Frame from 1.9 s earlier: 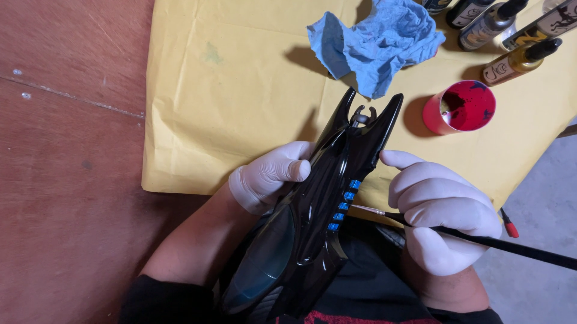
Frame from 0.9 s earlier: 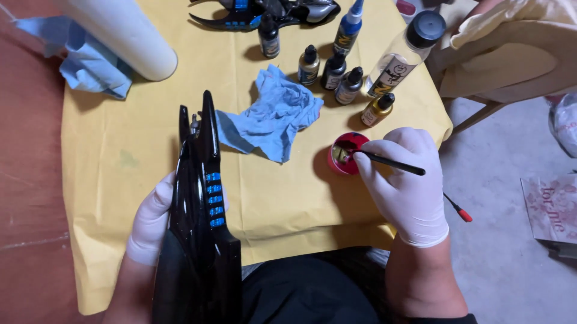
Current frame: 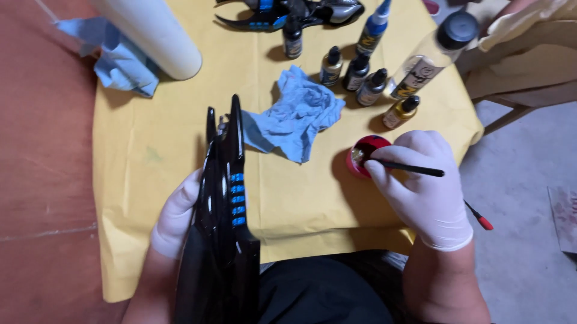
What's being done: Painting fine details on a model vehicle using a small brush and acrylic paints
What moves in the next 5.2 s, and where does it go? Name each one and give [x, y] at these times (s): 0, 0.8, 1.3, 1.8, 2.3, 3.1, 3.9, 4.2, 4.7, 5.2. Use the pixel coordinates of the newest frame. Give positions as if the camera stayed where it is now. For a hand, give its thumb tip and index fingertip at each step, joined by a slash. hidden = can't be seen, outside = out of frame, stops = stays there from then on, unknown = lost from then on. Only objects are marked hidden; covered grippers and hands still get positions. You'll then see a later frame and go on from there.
glossy black model vehicle with canopy: [219, 236] [223, 252] [232, 306] [221, 309] [230, 301] [234, 300] [232, 301] stops
fine black-handled paintbrush: [401, 167] [437, 198] [354, 297] [337, 308] [336, 318] stops
left hand: [196, 184]/[221, 179] [201, 197]/[231, 184] [210, 245]/[236, 248] [198, 254]/[239, 253] [211, 246]/[243, 245] [214, 243]/[248, 241] [214, 244]/[251, 241] [213, 245]/[243, 248] [210, 247]/[242, 249] [210, 247]/[238, 252]
right hand: [373, 159]/[373, 157] [422, 208]/[420, 183] [329, 301]/[326, 288] [298, 284]/[301, 287] [294, 300]/[296, 295] [292, 294]/[293, 296] [292, 293]/[294, 294] [292, 292]/[293, 295] [291, 293]/[293, 295] [291, 301]/[293, 296]

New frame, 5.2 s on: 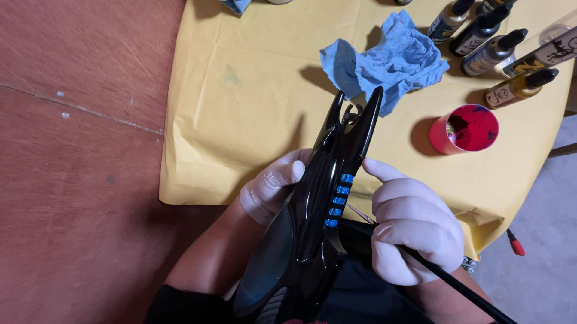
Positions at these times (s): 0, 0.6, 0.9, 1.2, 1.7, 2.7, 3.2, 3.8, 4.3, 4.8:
glossy black model vehicle with canopy: [303, 227] [303, 227] [303, 227] [303, 227] [303, 227] [293, 230] [295, 233] [297, 235] [297, 239] [290, 226]
fine black-handled paintbrush: [433, 267] [433, 267] [433, 266] [432, 266] [433, 263] [446, 261] [394, 273] [393, 274] [399, 278] [432, 275]
left hand: [300, 167]/[317, 184] [301, 168]/[316, 183] [300, 169]/[318, 184] [300, 170]/[318, 183] [301, 169]/[324, 180] [279, 180]/[327, 190] [286, 181]/[317, 189] [294, 184]/[311, 195] [294, 188]/[309, 198] [272, 198]/[298, 192]
right hand: [379, 237]/[380, 234] [379, 239]/[380, 237] [380, 236]/[381, 236] [381, 236]/[381, 236] [383, 235]/[385, 235] [428, 259]/[423, 252] [362, 267]/[349, 251] [364, 263]/[363, 271] [366, 270]/[360, 261] [407, 268]/[415, 267]

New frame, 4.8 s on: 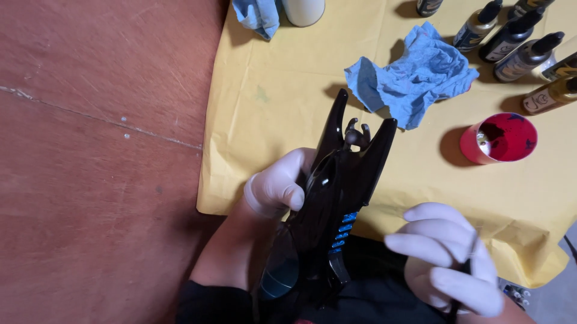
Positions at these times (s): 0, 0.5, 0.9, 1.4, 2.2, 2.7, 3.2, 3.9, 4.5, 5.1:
glossy black model vehicle with canopy: [316, 229] [319, 229] [321, 233] [322, 232] [321, 231] [319, 231] [315, 234] [313, 231] [287, 226] [315, 181]
fine black-handled paintbrush: [462, 283] [412, 285] [412, 285] [420, 286] [425, 282] [440, 297] [434, 292] [425, 283] [492, 259] outside
left hand: [298, 202]/[324, 198] [302, 205]/[338, 189] [308, 205]/[344, 188] [310, 206]/[344, 192] [311, 204]/[345, 189] [307, 206]/[341, 190] [296, 216]/[328, 191] [297, 206]/[330, 187] [264, 174]/[304, 171] [312, 131]/[336, 129]
right hand: [436, 275]/[442, 274] [382, 269]/[365, 242] [380, 266]/[382, 276] [388, 270]/[388, 264] [390, 268]/[385, 248] [402, 288]/[418, 297] [395, 275]/[403, 278] [392, 265]/[385, 258] [437, 266]/[465, 254] outside

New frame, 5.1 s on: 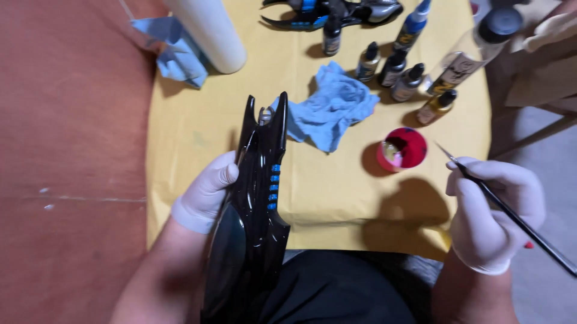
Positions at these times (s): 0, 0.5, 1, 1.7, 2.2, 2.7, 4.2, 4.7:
glossy black model vehicle with canopy: [250, 216] [262, 193] [254, 186] [237, 191] [241, 194] stops
fine black-handled paintbrush: [505, 207] [459, 158] [443, 152] [368, 193] [351, 188] [352, 188] [343, 204] [345, 196]
left hand: [237, 171]/[264, 164] [267, 153]/[288, 146] [249, 159]/[275, 150] [242, 140]/[274, 150] [247, 139]/[272, 149] [248, 136]/[270, 148] [245, 139]/[273, 151] [244, 145]/[275, 154]
right hand: [462, 181]/[474, 173] [424, 146]/[429, 144] [414, 141]/[417, 138] [344, 190]/[358, 179] [328, 181]/[333, 173] [317, 182]/[321, 178] [303, 185]/[304, 193] [302, 187]/[306, 191]

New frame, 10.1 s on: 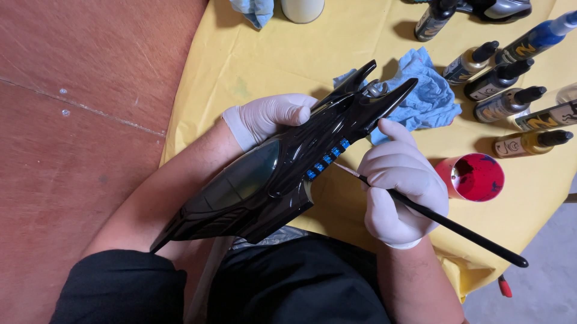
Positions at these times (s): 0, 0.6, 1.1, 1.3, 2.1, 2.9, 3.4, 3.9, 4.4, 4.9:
glossy black model vehicle with canopy: [278, 169] [279, 159] [281, 154] [281, 155] [277, 160] [282, 154] [287, 154] [262, 136] [258, 127] [260, 126]
fine black-handled paintbrush: [428, 212] [420, 216] [413, 215] [412, 215] [451, 202] [467, 194] [480, 194] [496, 186] [480, 182] [480, 180]
left hand: [308, 114]/[335, 132] [312, 93]/[329, 115] [314, 90]/[334, 116] [314, 90]/[333, 116] [310, 97]/[329, 113] [312, 100]/[337, 115] [304, 111]/[324, 111] [283, 92]/[288, 80] [300, 92]/[275, 88] [310, 98]/[275, 74]
right hand: [375, 181]/[377, 185] [386, 184]/[385, 180] [374, 178]/[373, 175] [372, 178]/[372, 174] [404, 185]/[400, 179] [417, 175]/[407, 173] [448, 184]/[429, 174] [467, 175]/[447, 167] [446, 172]/[430, 158] [442, 170]/[429, 156]

